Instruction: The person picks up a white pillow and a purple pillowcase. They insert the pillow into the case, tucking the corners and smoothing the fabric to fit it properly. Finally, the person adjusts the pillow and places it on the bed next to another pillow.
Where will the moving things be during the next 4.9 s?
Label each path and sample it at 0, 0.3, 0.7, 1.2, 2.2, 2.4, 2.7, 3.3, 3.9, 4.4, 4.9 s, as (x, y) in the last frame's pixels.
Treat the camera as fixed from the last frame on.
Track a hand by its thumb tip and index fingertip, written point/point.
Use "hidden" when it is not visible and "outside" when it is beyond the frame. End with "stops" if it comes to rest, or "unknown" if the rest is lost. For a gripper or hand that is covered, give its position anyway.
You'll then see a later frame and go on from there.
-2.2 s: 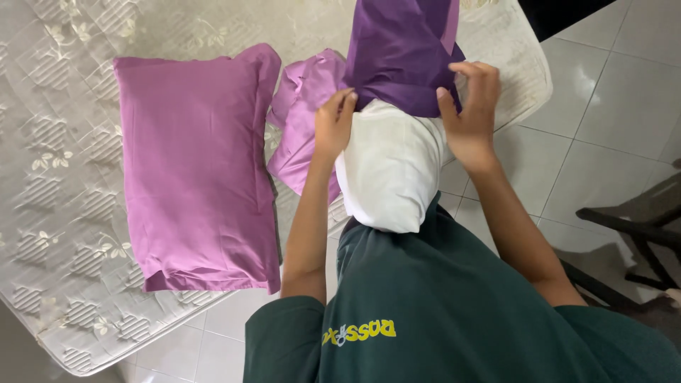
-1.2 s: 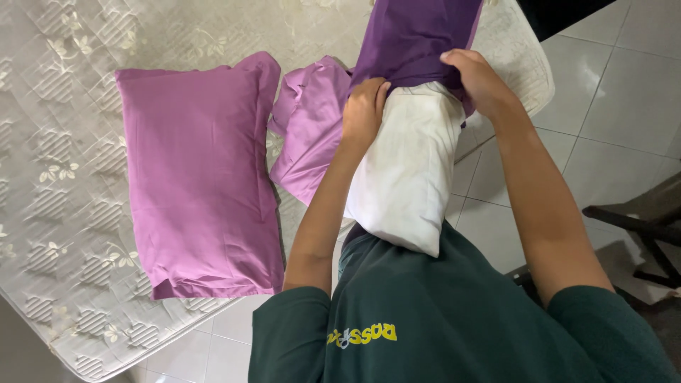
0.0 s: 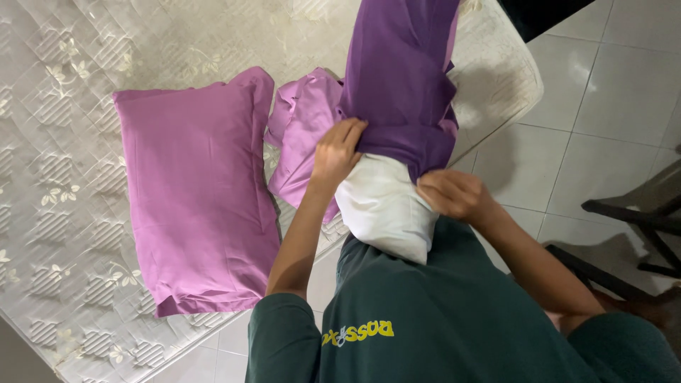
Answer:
white pillow: (385, 204) (400, 207) (401, 207) (404, 226) (388, 201) (392, 205) (384, 210) (374, 202) (397, 194) (372, 230) (362, 184)
purple and pink pillowcase: (400, 80) (408, 76) (403, 90) (408, 101) (404, 90) (414, 90) (366, 97) (353, 115) (364, 116) (366, 139) (356, 99)
left hand: (364, 138)/(366, 119) (376, 163)/(377, 160) (370, 164)/(370, 154) (369, 190)/(371, 188) (345, 148)/(346, 146) (347, 142)/(357, 151) (415, 156)/(411, 137) (347, 144)/(344, 131) (338, 174)/(335, 172) (330, 214)/(327, 191) (310, 160)/(323, 145)
right hand: (427, 176)/(425, 183) (436, 153)/(442, 144) (435, 160)/(436, 150) (423, 185)/(413, 180) (397, 166)/(402, 146) (395, 159)/(406, 136) (454, 134)/(460, 126) (413, 162)/(410, 146) (444, 141)/(438, 112) (394, 210)/(405, 202) (369, 118)/(367, 123)

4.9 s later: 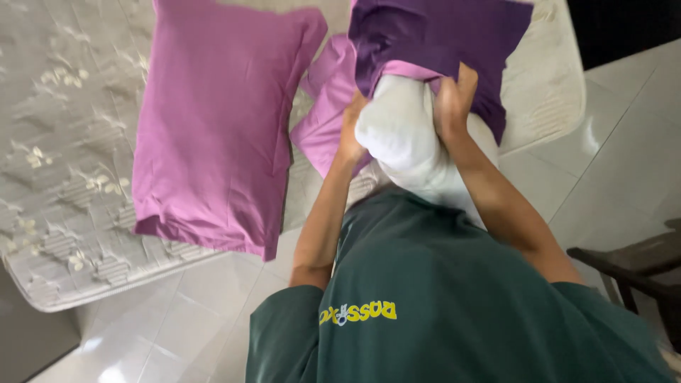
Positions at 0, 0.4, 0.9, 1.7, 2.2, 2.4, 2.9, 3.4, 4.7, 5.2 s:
white pillow: (410, 138) (456, 148) (494, 151) (508, 164) (496, 152) (469, 138) (485, 160) (478, 150) (474, 140) (436, 150)
purple and pink pillowcase: (438, 45) (471, 18) (517, 27) (552, 63) (546, 57) (559, 73) (551, 82) (541, 91) (541, 45) (516, 56)
left hand: (368, 96)/(384, 86) (430, 81)/(436, 49) (477, 67)/(470, 71) (515, 145)/(514, 107) (499, 108)/(529, 78) (525, 163)/(546, 149) (457, 95)/(459, 85) (440, 110)/(410, 126) (461, 101)/(457, 93) (408, 106)/(414, 96)
right hand: (441, 71)/(437, 76) (526, 84)/(516, 78) (572, 89)/(583, 79) (598, 164)/(594, 155) (545, 153)/(576, 142) (556, 156)/(650, 122) (563, 179)/(596, 165) (565, 194)/(571, 199) (505, 68)/(496, 58) (477, 110)/(480, 103)

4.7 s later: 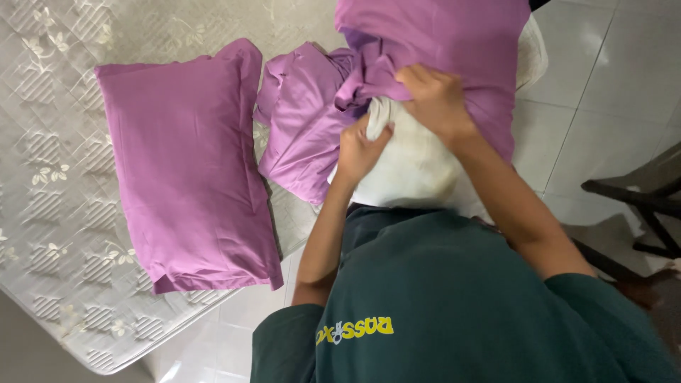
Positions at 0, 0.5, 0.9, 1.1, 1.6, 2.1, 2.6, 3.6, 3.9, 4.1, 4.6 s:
white pillow: (410, 162) (384, 172) (391, 165) (397, 164) (366, 193) (372, 189) (380, 183) (373, 187) (393, 204) hidden hidden
purple and pink pillowcase: (445, 53) (432, 61) (438, 63) (432, 67) (407, 93) (408, 96) (425, 89) (403, 103) (401, 124) (406, 135) (402, 105)
left hand: (386, 128)/(381, 119) (349, 130)/(353, 118) (357, 122)/(361, 104) (337, 121)/(342, 108) (320, 157)/(323, 156) (326, 153)/(319, 146) (353, 126)/(336, 116) (318, 172)/(323, 174) (321, 220)/(310, 217) (316, 263)/(317, 249) (346, 129)/(318, 141)
right hand: (418, 83)/(404, 80) (406, 130)/(403, 126) (421, 125)/(415, 121) (423, 120)/(433, 112) (404, 199)/(408, 188) (441, 203)/(460, 203) (379, 152)/(390, 165) (407, 167)/(393, 150) (436, 163)/(423, 152) (467, 203)/(446, 189) (473, 128)/(472, 135)

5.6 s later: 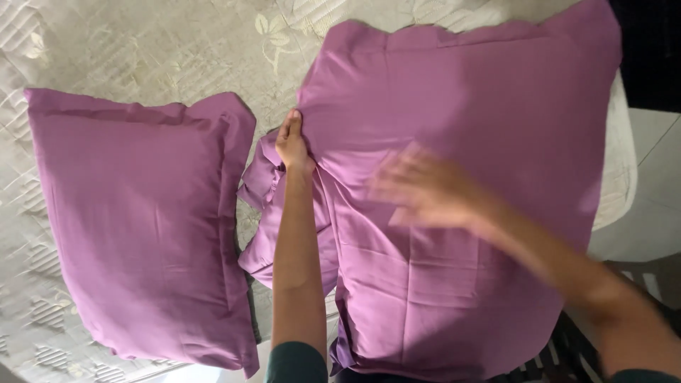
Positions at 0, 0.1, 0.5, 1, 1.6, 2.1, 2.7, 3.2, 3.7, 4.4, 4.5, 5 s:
purple and pink pillowcase: (452, 191) (453, 192) (444, 186) (476, 185) (447, 230) (455, 244) (478, 233) (455, 197) (495, 198) (494, 236) (471, 213) (451, 222)
left hand: (301, 115)/(299, 111) (300, 110)/(297, 106) (315, 55)/(317, 57) (456, 139)/(435, 96) (368, 327)/(345, 313) (361, 275)/(330, 247) (393, 202)/(351, 173) (328, 278)/(321, 283) (394, 229)/(357, 205) (345, 285)/(351, 261) (331, 289)/(339, 267) (309, 299)/(309, 300)
right hand: (399, 194)/(379, 177) (452, 130)/(445, 118) (591, 50)/(592, 78) (384, 286)/(378, 254) (444, 213)/(460, 212) (577, 263)/(551, 243) (630, 212)/(656, 194) (426, 331)/(423, 329) (584, 239)/(577, 220) (380, 366)/(371, 343) (451, 334)/(439, 323) (349, 359)/(344, 337)

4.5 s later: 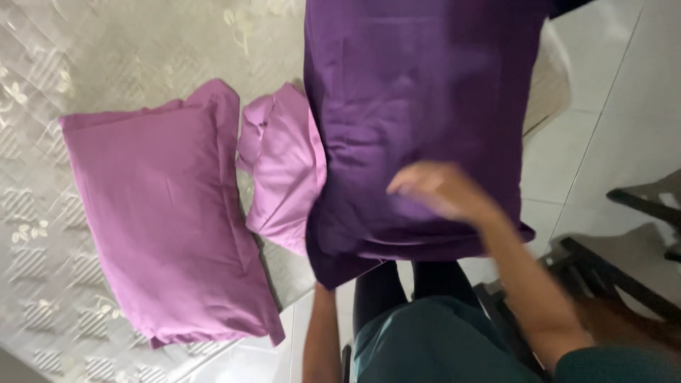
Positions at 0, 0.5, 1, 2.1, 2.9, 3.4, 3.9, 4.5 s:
purple and pink pillowcase: (420, 115) (424, 152) (414, 129) (411, 28) (405, 70) (413, 90) (410, 159) (405, 144)
left hand: (320, 210)/(328, 200) (315, 250)/(315, 252) (290, 240)/(282, 232) outside outside (304, 128)/(307, 122) (326, 241)/(323, 247) (264, 228)/(259, 224)
right hand: (405, 185)/(399, 187) (350, 274)/(343, 256) (367, 231)/(368, 192) outside outside (327, 194)/(324, 169) unknown

